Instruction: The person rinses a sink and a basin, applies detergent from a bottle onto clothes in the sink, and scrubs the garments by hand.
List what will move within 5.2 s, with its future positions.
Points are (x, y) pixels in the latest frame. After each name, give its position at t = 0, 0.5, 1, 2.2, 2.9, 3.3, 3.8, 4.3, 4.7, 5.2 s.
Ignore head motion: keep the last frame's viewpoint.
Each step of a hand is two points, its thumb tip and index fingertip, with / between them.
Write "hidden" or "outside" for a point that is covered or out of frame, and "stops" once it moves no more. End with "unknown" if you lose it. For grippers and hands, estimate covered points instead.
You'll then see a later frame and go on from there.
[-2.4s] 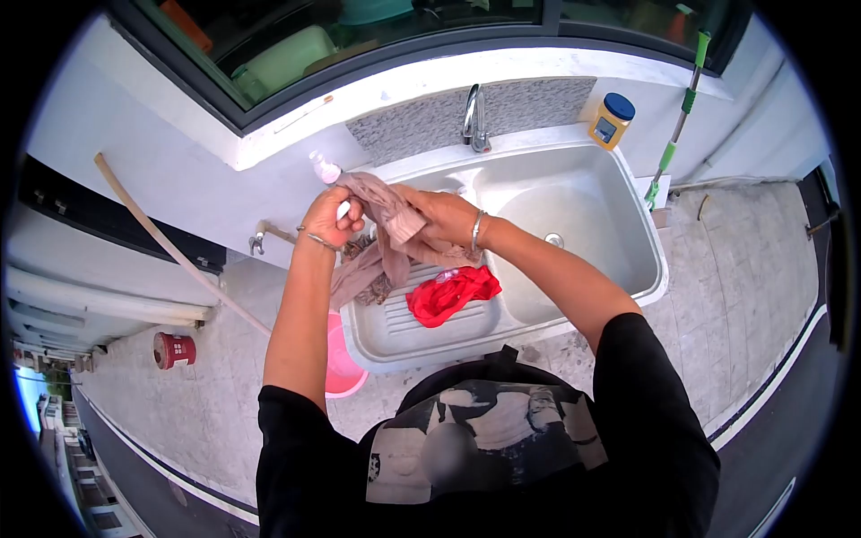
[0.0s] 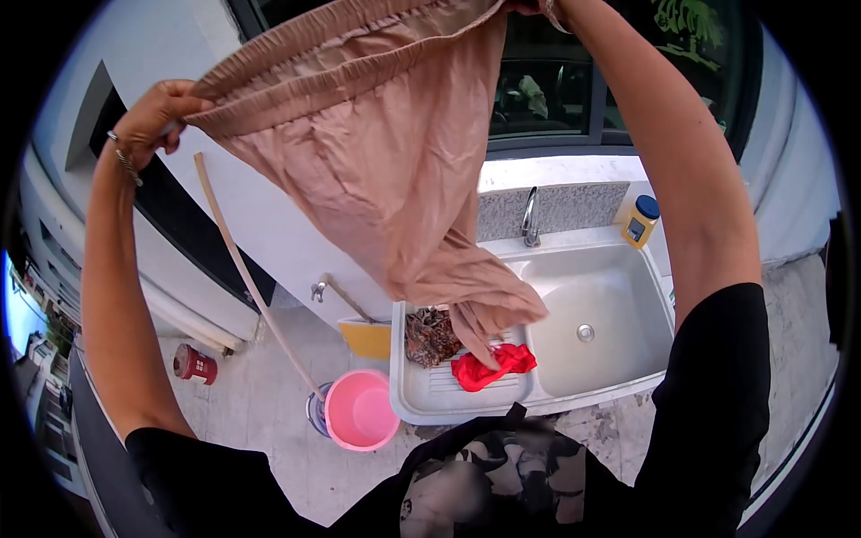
dusty pink trousers: (397, 161) hidden hidden (355, 219) (431, 257) (444, 320) (450, 331) (467, 317) (454, 331) (450, 335)
white bottle cap: (170, 128) hidden hidden hidden (293, 279) hidden hidden hidden hidden hidden

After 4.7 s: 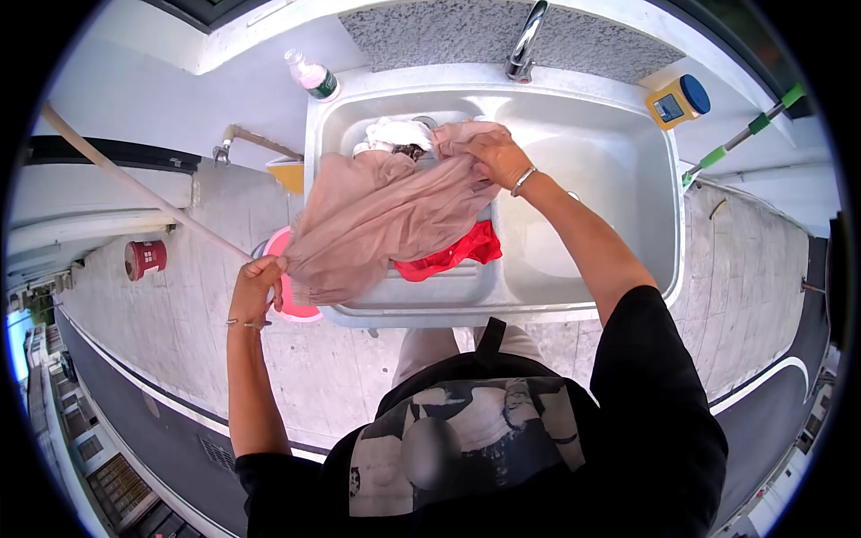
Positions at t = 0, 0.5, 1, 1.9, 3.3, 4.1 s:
dusty pink trousers: (383, 215) (381, 213) (382, 207) (388, 213) (398, 193) (396, 195)
left hand: (281, 258)/(283, 276) (282, 236)/(282, 243) (395, 248)/(372, 247) (353, 240)/(350, 223) (366, 265)/(356, 265) (378, 265)/(364, 259)
right hand: (478, 167)/(467, 154) (467, 135)/(464, 122) (474, 160)/(471, 155) (485, 154)/(469, 142) (562, 209)/(570, 196) (563, 213)/(565, 199)

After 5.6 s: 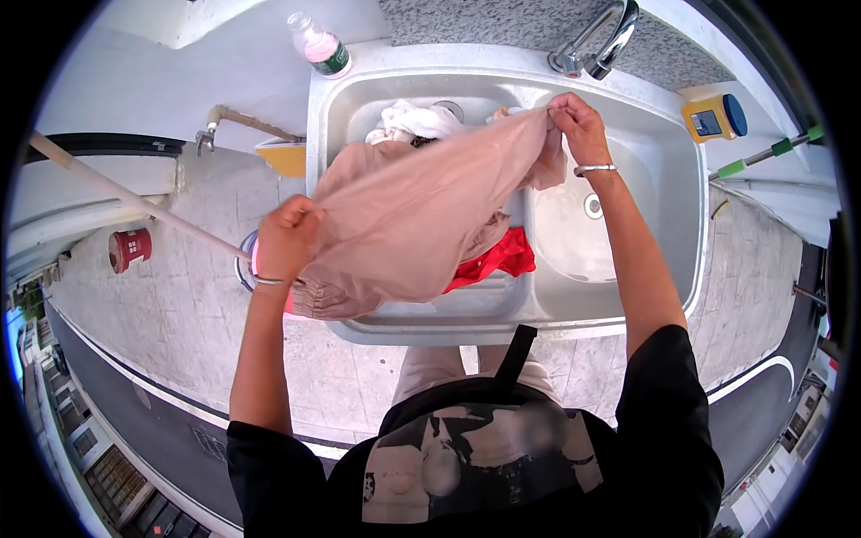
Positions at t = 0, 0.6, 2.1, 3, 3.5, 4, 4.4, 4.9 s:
dusty pink trousers: (410, 215) (397, 208) (402, 250) (396, 251) (399, 242) (401, 238) (404, 240) (384, 239)
left hand: (318, 216)/(317, 212) (373, 287)/(368, 259) (273, 121)/(278, 124) (292, 348)/(298, 350) (379, 314)/(371, 298) (393, 295)/(369, 295) (296, 264)/(291, 276) (286, 185)/(307, 204)
right hand: (550, 112)/(548, 113) (479, 241)/(476, 218) (726, 223)/(688, 238) (614, 164)/(607, 163) (531, 139)/(506, 136) (511, 173)/(498, 164) (482, 135)/(478, 133) (403, 145)/(393, 121)

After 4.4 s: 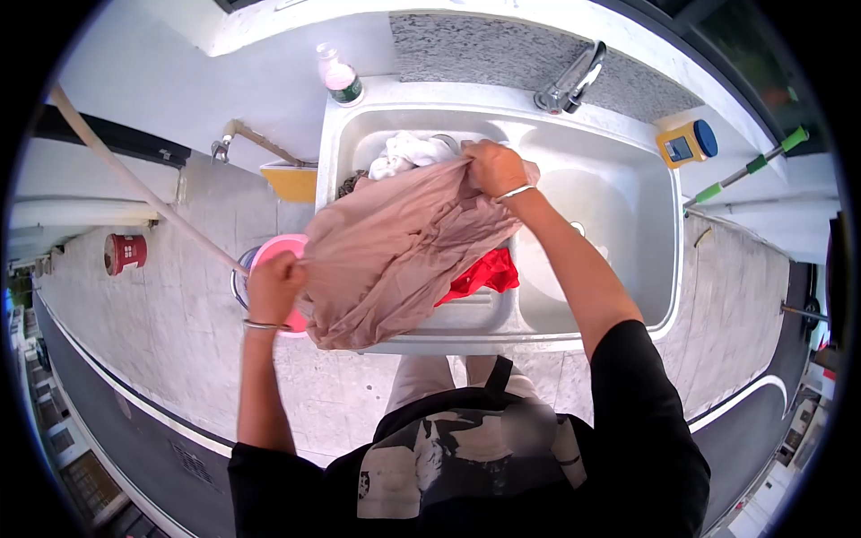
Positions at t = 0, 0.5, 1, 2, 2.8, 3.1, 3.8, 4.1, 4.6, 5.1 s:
dusty pink trousers: (404, 249) (388, 244) (367, 239) (329, 249) (353, 259) (344, 266) (344, 268) (348, 266) (364, 255) (371, 253)
clear bottle of pink detergent: (340, 77) (340, 77) (336, 73) (455, 191) (425, 197) (435, 189) (398, 197) (402, 191) (482, 172) (487, 170)
white bottle cap: hidden (319, 225) (302, 179) hidden hidden hidden (270, 290) (270, 293) (270, 297) (273, 300)
left hand: (306, 264)/(301, 275) (306, 192)/(323, 210) (310, 152)/(318, 156) (282, 213)/(275, 216) (298, 267)/(298, 269) (259, 249)/(263, 257) (266, 261)/(269, 269) (267, 262)/(271, 273) (269, 269)/(274, 273) (273, 274)/(277, 276)
right hand: (474, 164)/(470, 162) (407, 167)/(400, 146) (321, 97)/(352, 61) (462, 207)/(443, 155) (440, 213)/(416, 163) (450, 205)/(435, 168) (421, 212)/(409, 180) (425, 206)/(412, 166) (496, 188)/(493, 154) (505, 189)/(504, 157)

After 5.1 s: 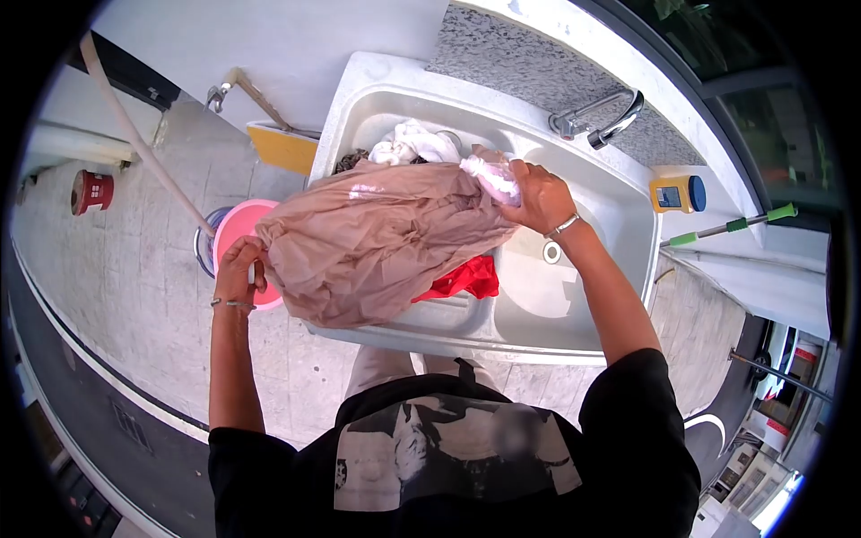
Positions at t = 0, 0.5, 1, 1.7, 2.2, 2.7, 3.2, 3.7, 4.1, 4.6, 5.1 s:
dusty pink trousers: (377, 242) (379, 243) (411, 194) (411, 194) (411, 194) (411, 194) (411, 194) (411, 194) (411, 194) (411, 194) (386, 229)
clear bottle of pink detergent: (496, 180) (498, 235) (425, 295) (534, 262) (466, 284) (450, 285) (450, 267) (424, 262) (437, 285) (396, 157) (392, 42)
white bottle cap: (252, 273) (249, 288) (265, 319) (299, 307) (424, 266) (429, 270) (434, 237) (414, 194) (397, 155) (374, 106) (388, 13)
left hand: (256, 244)/(260, 247) (252, 258)/(259, 260) (264, 289)/(274, 291) (293, 287)/(306, 281) (427, 282)/(440, 254) (421, 287)/(456, 244) (427, 251)/(439, 232) (422, 210)/(427, 183) (432, 216)/(466, 179) (390, 113)/(380, 110) (406, 23)/(383, 11)
right hand: (512, 203)/(519, 172) (510, 255)/(513, 219) (450, 310)/(445, 274) (533, 284)/(547, 252) (473, 308)/(482, 270) (462, 307)/(467, 268) (449, 300)/(458, 260) (424, 289)/(433, 239) (453, 296)/(406, 272) (391, 186)/(394, 137) (459, 187)/(466, 157)

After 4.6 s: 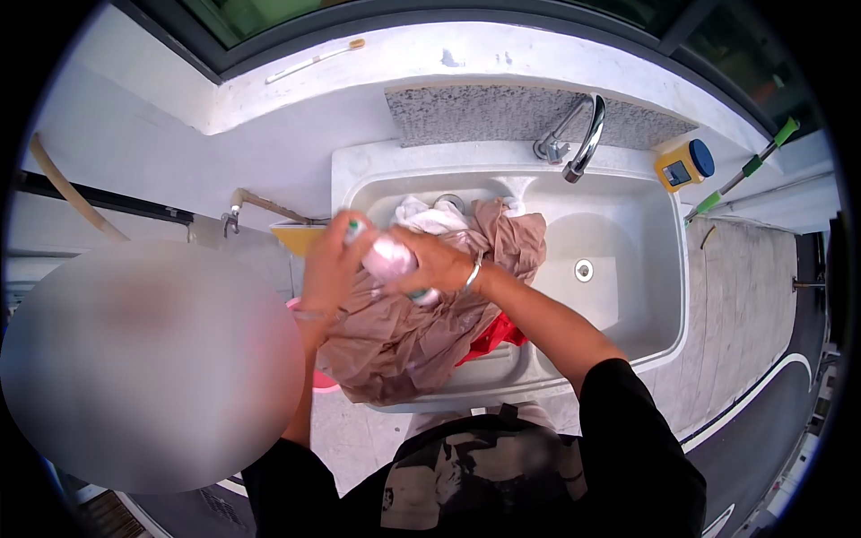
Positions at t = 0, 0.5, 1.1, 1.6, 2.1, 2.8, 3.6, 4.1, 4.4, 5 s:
dusty pink trousers: (410, 323) (415, 308) (429, 306) (467, 291) (451, 313) (441, 320) (443, 317) (447, 317) (449, 320) (437, 326)
clear bottle of pink detergent: (391, 262) (353, 147) stops
white bottle cap: (354, 230) (336, 122) stops
left hand: (369, 231)/(362, 229) (357, 124)/(332, 120) (361, 309)/(350, 272) (360, 269)/(360, 258) (420, 237)/(425, 235) (405, 257)/(413, 251) (389, 312)/(390, 278) (411, 258)/(419, 247) (423, 269)/(423, 259) (392, 347)/(394, 326)
right hand: (394, 291)/(385, 243) (467, 254)/(463, 226) (454, 254)/(454, 247) (468, 247)/(475, 249) (430, 251)/(436, 245) (424, 251)/(432, 245) (475, 251)/(462, 240) (422, 274)/(425, 261) (422, 248)/(428, 243) (494, 284)/(492, 266)

